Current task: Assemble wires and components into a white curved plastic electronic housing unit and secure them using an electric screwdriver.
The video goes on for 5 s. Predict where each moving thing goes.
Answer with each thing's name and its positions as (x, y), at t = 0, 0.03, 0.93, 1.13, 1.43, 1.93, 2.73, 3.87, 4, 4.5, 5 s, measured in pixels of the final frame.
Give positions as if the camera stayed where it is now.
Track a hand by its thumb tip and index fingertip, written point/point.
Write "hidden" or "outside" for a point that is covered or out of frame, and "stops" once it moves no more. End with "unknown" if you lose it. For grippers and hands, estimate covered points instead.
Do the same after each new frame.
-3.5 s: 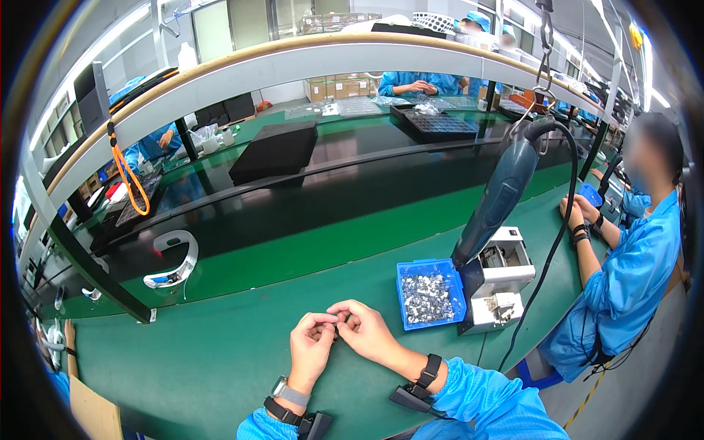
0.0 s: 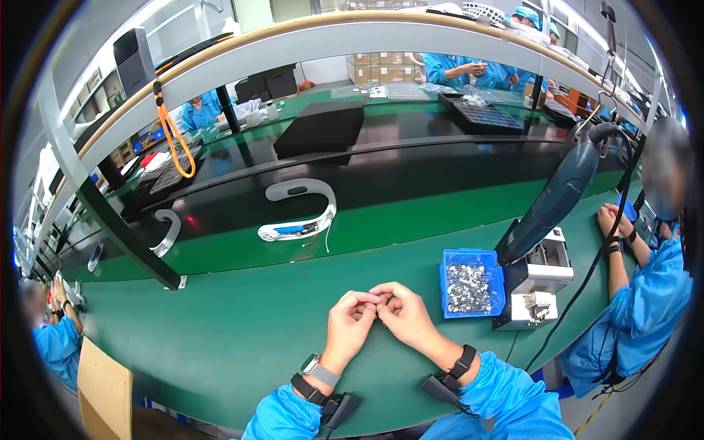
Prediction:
white curved plastic housing: (329, 213) (329, 213) (350, 200) (355, 194) (332, 180) (399, 309) (418, 301) (426, 306) (425, 306) (451, 301) (455, 292)
dark electric screwdriver: (556, 198) (556, 198) (556, 198) (556, 198) (556, 198) (556, 198) (556, 198) (556, 198) (556, 198) (599, 196) (608, 275)
left hand: (372, 305)/(375, 299) (370, 306)/(374, 299) (355, 221)/(341, 212) (348, 211)/(338, 204) (333, 199)/(340, 200) (396, 313)/(416, 303) (422, 338)/(431, 311) (422, 336)/(439, 327) (422, 334)/(441, 328) (436, 333)/(447, 322) (436, 321)/(447, 318)
right hand: (378, 305)/(374, 293) (377, 305)/(372, 293) (371, 307)/(366, 291) (374, 304)/(367, 297) (386, 325)/(383, 321) (430, 330)/(441, 314) (433, 338)/(433, 323) (451, 342)/(473, 275) (522, 286)/(568, 221) (592, 183)/(566, 159) (588, 271)/(595, 256)

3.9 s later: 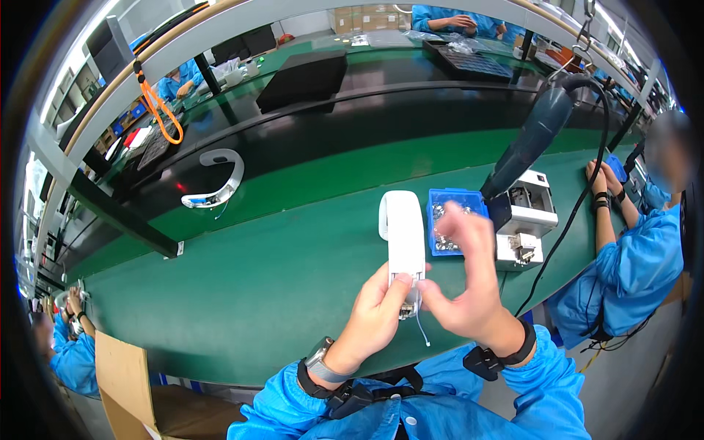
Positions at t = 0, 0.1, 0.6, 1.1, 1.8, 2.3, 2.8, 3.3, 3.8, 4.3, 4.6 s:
white curved plastic housing: (405, 242) (404, 242) (429, 238) (433, 229) (421, 230) (426, 228) (435, 226) (425, 232) (417, 236) (408, 236) (403, 237)
dark electric screwdriver: (530, 137) (530, 137) (582, 148) (590, 227) (580, 233) (584, 227) (582, 222) (600, 193) (540, 173) (512, 181) (499, 195)
left hand: (405, 273)/(422, 264) (405, 271)/(424, 266) (418, 270)/(430, 260) (418, 258)/(430, 256) (407, 261)/(421, 256) (412, 259)/(424, 255) (418, 256)/(432, 250) (423, 258)/(441, 244) (422, 259)/(437, 257) (418, 258)/(432, 254) (413, 260)/(428, 252)
right hand: (432, 279)/(448, 213) (498, 225)/(544, 167) (572, 134)/(546, 108) (569, 220)/(577, 206) (567, 222)/(573, 210) (572, 219)/(577, 207) (569, 209)/(571, 198) (663, 184)/(582, 123) (652, 178)/(469, 94) (628, 196)/(433, 145) (629, 228)/(410, 154)

